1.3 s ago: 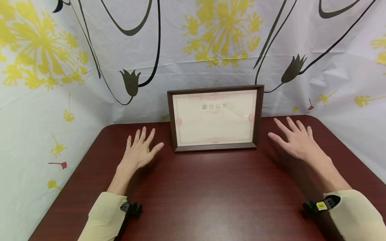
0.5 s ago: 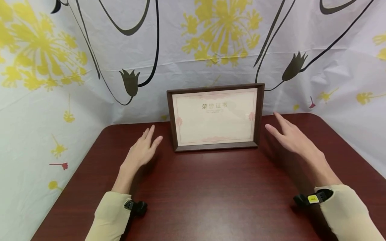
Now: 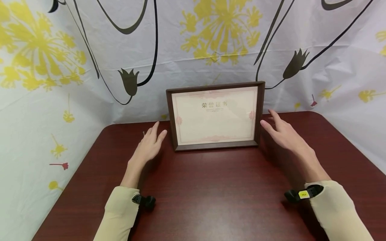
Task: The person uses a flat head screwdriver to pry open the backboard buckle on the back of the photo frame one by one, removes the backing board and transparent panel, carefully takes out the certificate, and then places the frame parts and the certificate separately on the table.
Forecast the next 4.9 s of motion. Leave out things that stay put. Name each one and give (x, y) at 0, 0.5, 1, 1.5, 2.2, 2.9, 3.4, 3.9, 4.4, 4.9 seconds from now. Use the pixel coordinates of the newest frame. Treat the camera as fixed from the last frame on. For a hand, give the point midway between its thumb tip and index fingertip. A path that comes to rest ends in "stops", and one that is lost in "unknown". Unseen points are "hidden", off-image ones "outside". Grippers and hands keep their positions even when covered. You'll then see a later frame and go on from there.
brown wooden photo frame: (215, 117) (215, 117) (215, 117) (216, 118) (218, 120) (218, 123) (221, 125) (221, 130) (220, 130) (219, 134)
left hand: (166, 126) (171, 121) (175, 120) (175, 122) (175, 124) (174, 122) (177, 127) (176, 127) (176, 132) (176, 132)
right hand: (269, 115) (266, 112) (262, 114) (263, 116) (263, 122) (265, 123) (264, 123) (267, 126) (264, 122) (261, 126)

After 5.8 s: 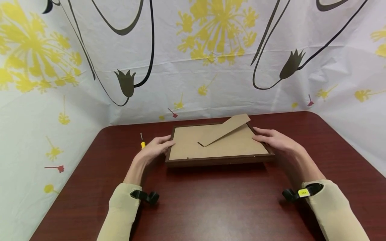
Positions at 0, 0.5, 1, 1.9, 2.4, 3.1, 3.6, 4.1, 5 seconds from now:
brown wooden photo frame: (217, 142) (218, 146) (219, 148) (219, 155) stops
left hand: (177, 139) (178, 143) (179, 145) (178, 150) (178, 146) (176, 148) (176, 144) stops
right hand: (256, 132) (256, 136) (258, 139) (260, 148) (262, 150) (260, 146) (260, 146) (251, 133) (244, 140)

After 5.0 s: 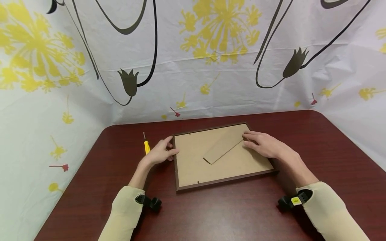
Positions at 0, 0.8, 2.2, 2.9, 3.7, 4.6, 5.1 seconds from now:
left hand: (178, 143) (178, 142) (175, 146) (175, 147) (180, 154) (187, 158) (189, 157)
right hand: (247, 139) (264, 147) (270, 148) (267, 142) (257, 146) (252, 146) (252, 146)

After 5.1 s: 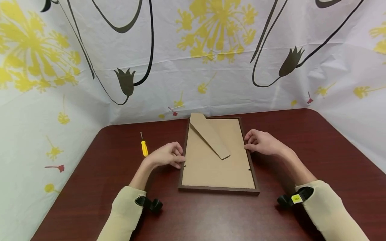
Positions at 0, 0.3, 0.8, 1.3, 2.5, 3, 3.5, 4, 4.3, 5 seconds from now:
yellow-handled flat head screwdriver: (144, 144) (144, 144) (144, 144) (144, 144) (144, 144) (147, 143) (152, 140) (158, 137) (164, 136) (184, 143)
left hand: (187, 156) (188, 154) (188, 152) (177, 143) (148, 144) (149, 147) (152, 144) (159, 140) (167, 138) (186, 146)

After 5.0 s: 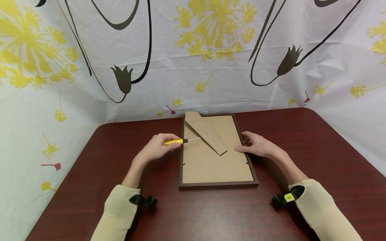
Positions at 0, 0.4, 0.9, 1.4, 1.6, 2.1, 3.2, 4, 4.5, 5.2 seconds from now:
yellow-handled flat head screwdriver: (182, 141) (193, 148) (206, 155) (221, 160) (226, 161) (230, 160) (243, 155) (232, 156) (235, 156) (240, 152)
left hand: (184, 144) (193, 152) (208, 158) (223, 162) (225, 164) (227, 161) (242, 154) (233, 155) (236, 154) (244, 150)

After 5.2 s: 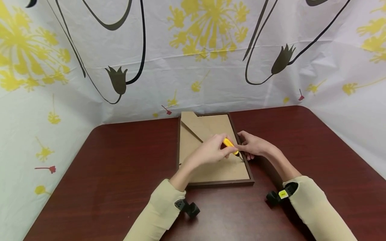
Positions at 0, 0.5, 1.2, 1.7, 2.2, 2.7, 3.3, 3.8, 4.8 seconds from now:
yellow-handled flat head screwdriver: (235, 151) (243, 147) (252, 145) (243, 148) (228, 156) (214, 153) (199, 144) (197, 145) (200, 152)
left hand: (239, 149) (248, 147) (259, 146) (249, 151) (226, 157) (211, 156) (195, 150) (193, 150) (198, 157)
right hand: (239, 140) (239, 146) (248, 151) (239, 145) (238, 141) (238, 141) (242, 143) unknown

